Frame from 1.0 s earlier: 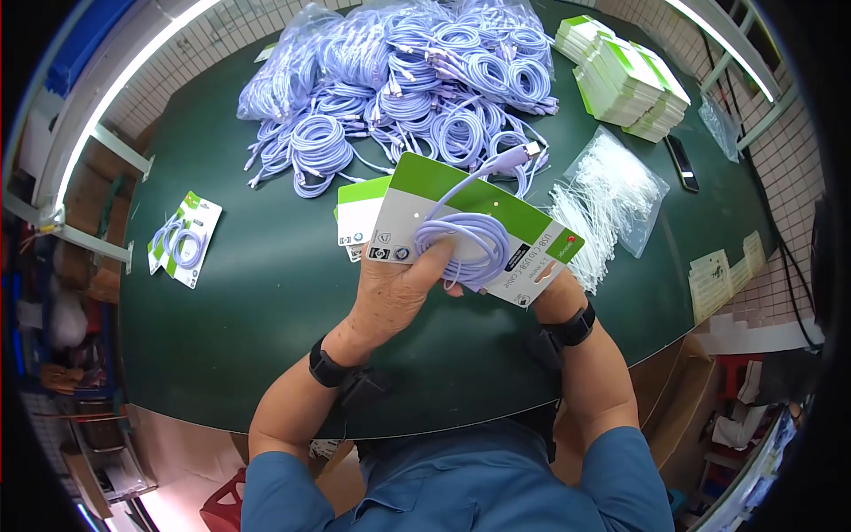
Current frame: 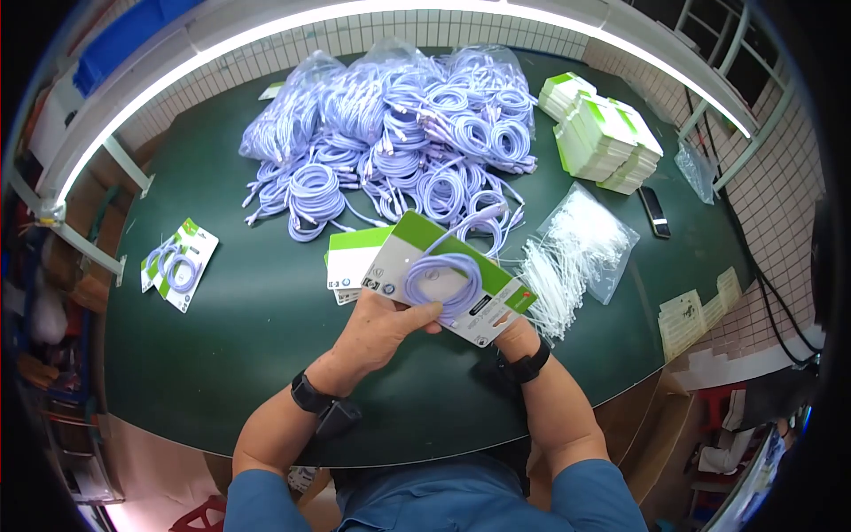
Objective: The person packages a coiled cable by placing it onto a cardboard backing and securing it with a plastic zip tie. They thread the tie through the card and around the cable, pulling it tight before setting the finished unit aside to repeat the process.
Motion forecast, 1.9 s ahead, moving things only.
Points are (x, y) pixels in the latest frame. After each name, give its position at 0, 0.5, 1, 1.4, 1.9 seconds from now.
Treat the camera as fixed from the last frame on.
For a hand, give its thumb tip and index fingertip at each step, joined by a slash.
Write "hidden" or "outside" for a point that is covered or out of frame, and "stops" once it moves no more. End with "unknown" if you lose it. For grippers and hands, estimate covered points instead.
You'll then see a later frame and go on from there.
green and white backing card: (447, 279) (415, 293) (409, 307) (406, 319) (405, 316)
coiled lavender cable: (443, 285) (406, 302) (402, 309) (400, 323) (404, 320)
left hand: (439, 307)/(437, 275) (408, 306)/(404, 282) (388, 376)/(388, 360) (395, 318)/(386, 278) (396, 312)/(402, 279)
right hand: (430, 298)/(431, 263) (468, 259)/(456, 248) (440, 309)/(433, 279) (428, 318)/(425, 296) (422, 311)/(424, 291)

